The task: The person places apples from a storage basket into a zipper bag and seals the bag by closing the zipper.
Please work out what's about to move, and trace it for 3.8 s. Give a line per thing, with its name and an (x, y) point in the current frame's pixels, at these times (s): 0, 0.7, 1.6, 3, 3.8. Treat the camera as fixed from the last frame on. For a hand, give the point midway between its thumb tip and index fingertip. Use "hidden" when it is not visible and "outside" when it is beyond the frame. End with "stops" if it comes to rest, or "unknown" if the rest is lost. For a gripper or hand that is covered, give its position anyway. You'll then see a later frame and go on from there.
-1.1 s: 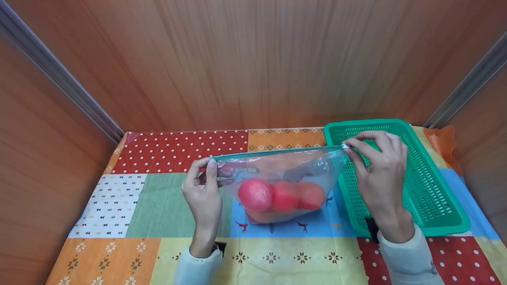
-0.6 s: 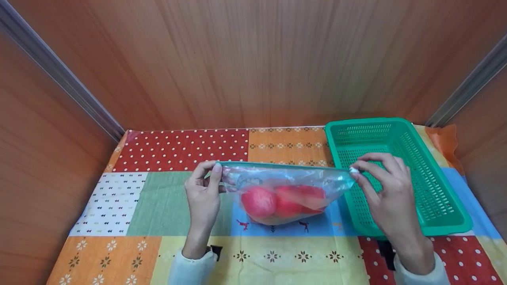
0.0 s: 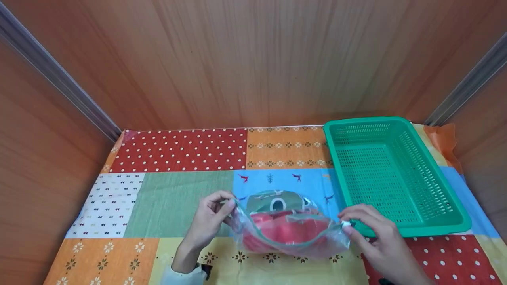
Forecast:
clear zipper bag of apples with green cartoon print: (285, 226) (283, 247) (284, 248) (278, 229) (275, 218)
left hand: (234, 204) (245, 229) (243, 207) (233, 178) (233, 164)
right hand: (335, 226) (314, 232) (314, 213) (305, 175) (300, 163)

